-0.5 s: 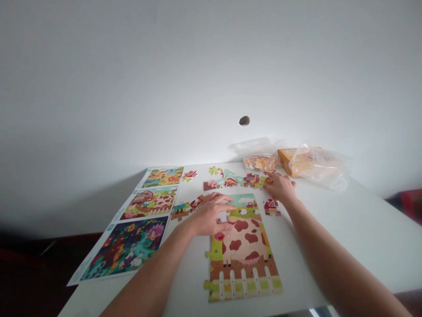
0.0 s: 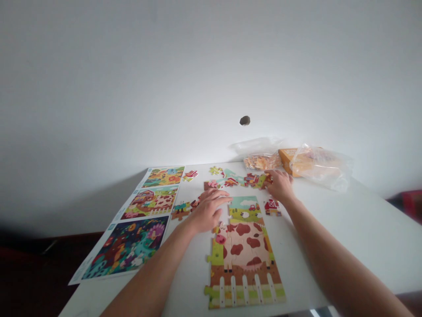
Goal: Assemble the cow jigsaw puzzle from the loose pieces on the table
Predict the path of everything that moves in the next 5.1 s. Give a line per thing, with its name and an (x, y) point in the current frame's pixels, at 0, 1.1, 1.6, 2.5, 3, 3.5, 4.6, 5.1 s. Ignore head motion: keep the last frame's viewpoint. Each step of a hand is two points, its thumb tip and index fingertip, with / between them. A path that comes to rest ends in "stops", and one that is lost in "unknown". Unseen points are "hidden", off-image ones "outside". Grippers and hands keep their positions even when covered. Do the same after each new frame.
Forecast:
left hand: (222, 209)/(235, 200) (217, 195)/(218, 193) (220, 196)/(222, 191) (214, 196)/(215, 189) (224, 205)/(225, 195) (218, 208)/(226, 200) (212, 201)/(218, 192) (228, 219)/(239, 209)
right hand: (268, 182)/(265, 172) (242, 205)/(233, 193) (236, 201)/(230, 194) (245, 197)/(236, 195) (243, 199)/(236, 196) (242, 199)/(236, 197) (233, 223)/(227, 209) (247, 191)/(247, 190)

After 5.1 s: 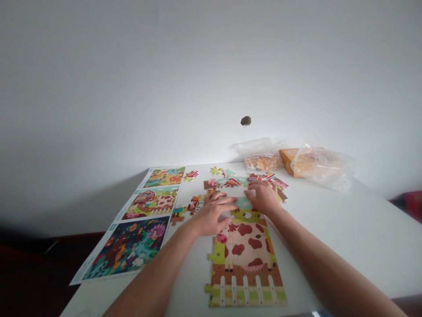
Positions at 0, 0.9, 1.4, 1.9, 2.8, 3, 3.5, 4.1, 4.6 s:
light blue sky puzzle piece: (243, 181) (243, 187) (230, 197) (227, 202) stops
left hand: (228, 219)/(240, 210) (232, 221)/(237, 199) (228, 211)/(231, 190) (225, 207)/(230, 202) (224, 207)/(232, 205) (223, 206)/(232, 204) (223, 207)/(229, 196) (224, 208)/(229, 204) (224, 208)/(229, 205)
right hand: (248, 191)/(248, 191) (247, 192)/(248, 182) (235, 208)/(232, 192) (240, 211)/(235, 195) (240, 212)/(232, 198) (240, 212)/(232, 195) (241, 212)/(233, 195) (240, 210)/(233, 199) (241, 210)/(233, 200)

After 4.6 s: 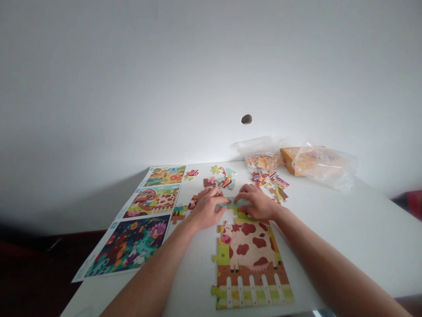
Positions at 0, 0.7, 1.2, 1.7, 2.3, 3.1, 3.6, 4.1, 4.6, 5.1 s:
red and white striped puzzle piece: (226, 182) (226, 182) (231, 182) (240, 181) stops
teal and brown puzzle piece: (180, 213) (180, 213) (180, 213) (180, 213) (185, 198) (194, 186) stops
left hand: (225, 207)/(230, 203) (224, 207)/(235, 202) (209, 202)/(218, 191) (211, 199)/(207, 191) (209, 198)/(208, 181) (198, 194)/(199, 180) (209, 196)/(215, 195) (221, 200)/(221, 191) stops
right hand: (242, 208)/(234, 199) (250, 186)/(253, 176) (233, 201)/(232, 187) (239, 196)/(239, 186) (240, 196)/(239, 187) (240, 196)/(239, 187) (240, 197)/(238, 188) (250, 187)/(248, 178) (255, 184)/(254, 175) (255, 183)/(258, 175)

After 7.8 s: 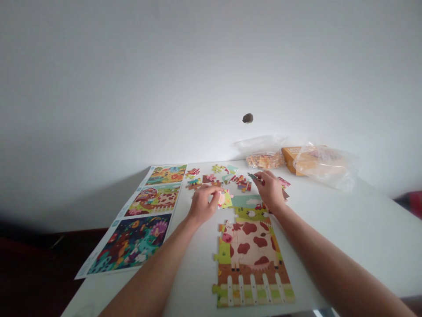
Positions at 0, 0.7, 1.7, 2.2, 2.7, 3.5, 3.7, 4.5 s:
lime green and pale pink puzzle piece: (224, 199) (226, 210) (215, 205) hidden hidden hidden hidden hidden
left hand: (219, 192)/(224, 191) (223, 201)/(228, 204) (216, 192)/(222, 192) (215, 198)/(220, 194) (207, 196)/(214, 193) (225, 207)/(233, 204) stops
right hand: (256, 180)/(253, 177) (257, 187)/(250, 185) (238, 214)/(232, 205) (238, 213)/(232, 205) (238, 214)/(232, 206) (240, 213)/(233, 203) stops

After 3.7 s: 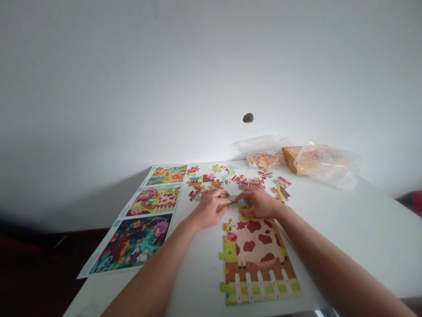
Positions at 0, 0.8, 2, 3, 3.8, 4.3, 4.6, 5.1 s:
lime green and pale pink puzzle piece: hidden hidden hidden (215, 195) (229, 195) (233, 196) (231, 197) (233, 193)
left hand: (226, 207)/(234, 203) (223, 206)/(234, 202) (217, 200)/(226, 194) (211, 193)/(220, 183) (223, 191)/(225, 187) (228, 195)/(229, 191) stops
right hand: (242, 212)/(235, 202) (243, 211)/(237, 202) (254, 186)/(252, 185) (258, 185)/(257, 182) (239, 192)/(239, 196) (241, 189)/(242, 193) stops

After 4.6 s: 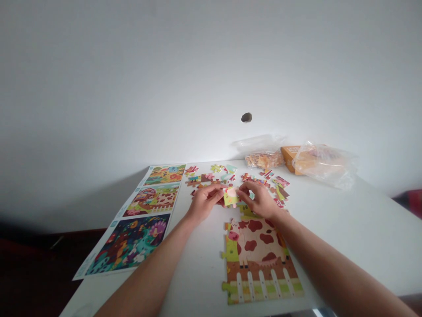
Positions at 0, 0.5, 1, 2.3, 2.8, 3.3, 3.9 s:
lime green and pale pink puzzle piece: (230, 196) (232, 193) (232, 197) (233, 195) (235, 193) (246, 179) (249, 175)
left hand: (225, 192)/(227, 189) (226, 194)/(227, 191) (227, 197)/(228, 197) (232, 204)/(232, 192) (232, 201)/(235, 194) (205, 189)/(206, 182) (211, 193)/(213, 185)
right hand: (239, 192)/(242, 197) (241, 189)/(244, 194) (238, 193)/(238, 196) (234, 203)/(232, 196) (234, 197)/(240, 192) (251, 180)/(256, 187) (254, 178)/(255, 182)

